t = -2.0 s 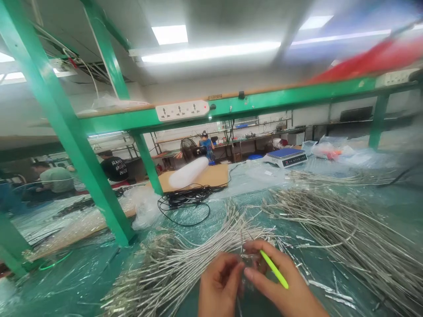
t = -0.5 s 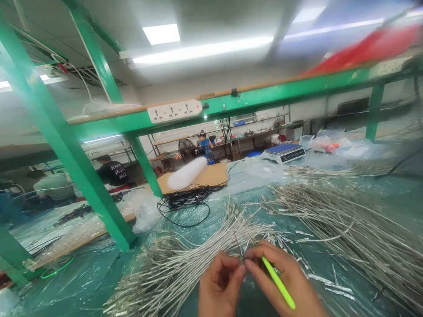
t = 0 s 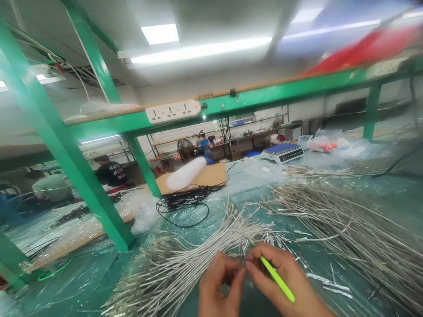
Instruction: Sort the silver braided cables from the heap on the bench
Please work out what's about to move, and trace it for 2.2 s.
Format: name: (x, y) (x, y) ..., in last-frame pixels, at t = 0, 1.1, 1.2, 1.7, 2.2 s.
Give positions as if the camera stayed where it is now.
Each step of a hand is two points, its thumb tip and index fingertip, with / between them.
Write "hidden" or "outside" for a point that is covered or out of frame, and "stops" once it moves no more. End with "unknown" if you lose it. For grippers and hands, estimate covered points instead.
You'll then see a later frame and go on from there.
neon yellow-green pick tool: (278, 279) (284, 261) (282, 258) (285, 264) (275, 290)
silver braided cable: (243, 266) (252, 270) (250, 270) (239, 261) (241, 265)
left hand: (244, 268)/(243, 280) (254, 277)/(258, 276) (251, 275)/(257, 276) (242, 266)/(242, 270) (241, 269)/(246, 270)
right hand: (249, 265)/(252, 275) (252, 246)/(269, 269) (252, 245)/(270, 268) (258, 248)/(255, 243) (251, 264)/(246, 264)

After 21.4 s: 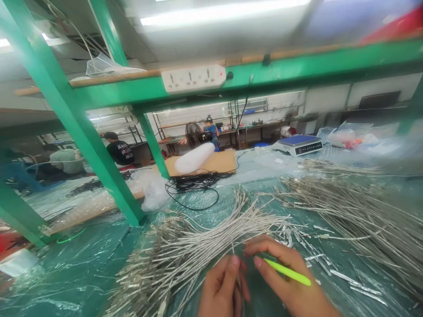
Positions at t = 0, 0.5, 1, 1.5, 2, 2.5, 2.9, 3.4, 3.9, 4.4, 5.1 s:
neon yellow-green pick tool: (287, 271) (289, 274) (289, 274) (292, 278) (286, 275) (285, 288) (286, 286) (287, 293) (286, 291) stops
left hand: (237, 255)/(249, 275) (242, 259)/(247, 256) (246, 262)/(252, 263) (242, 259)/(250, 270) (247, 263)/(253, 271) (234, 256)/(243, 278) (238, 257)/(245, 281) (243, 261)/(246, 284) (237, 257)/(245, 267) (241, 262)/(249, 270) (240, 260)/(249, 267)
right hand: (255, 259)/(248, 258) (257, 259)/(247, 261) (257, 258)/(249, 263) (259, 261)/(250, 268) (256, 256)/(248, 257) (254, 272)/(243, 273) (257, 272)/(245, 273) (253, 278)/(244, 285) (255, 273)/(245, 276) (255, 270)/(243, 275) (256, 273)/(248, 280)

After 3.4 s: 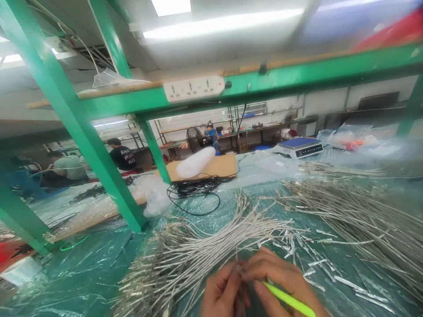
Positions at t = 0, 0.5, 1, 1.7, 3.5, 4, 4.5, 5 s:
neon yellow-green pick tool: (289, 300) (288, 298) (288, 297) (290, 297) (309, 270) (286, 299) (304, 266) (285, 295)
silver braided cable: (238, 273) (235, 271) (238, 275) (237, 274) (244, 279) (235, 273) (241, 276) (234, 271)
left hand: (245, 268)/(249, 291) (239, 263)/(247, 274) (243, 269)/(251, 277) (242, 266)/(252, 273) (248, 271)/(255, 282) (241, 265)/(246, 293) (245, 268)/(253, 273) (239, 268)/(238, 265)
right hand: (254, 284)/(246, 292) (257, 280)/(247, 283) (257, 276)/(245, 282) (258, 280)/(250, 287) (273, 252)/(263, 242) (257, 282)/(242, 284) (273, 251)/(262, 237) (257, 277)/(242, 277)

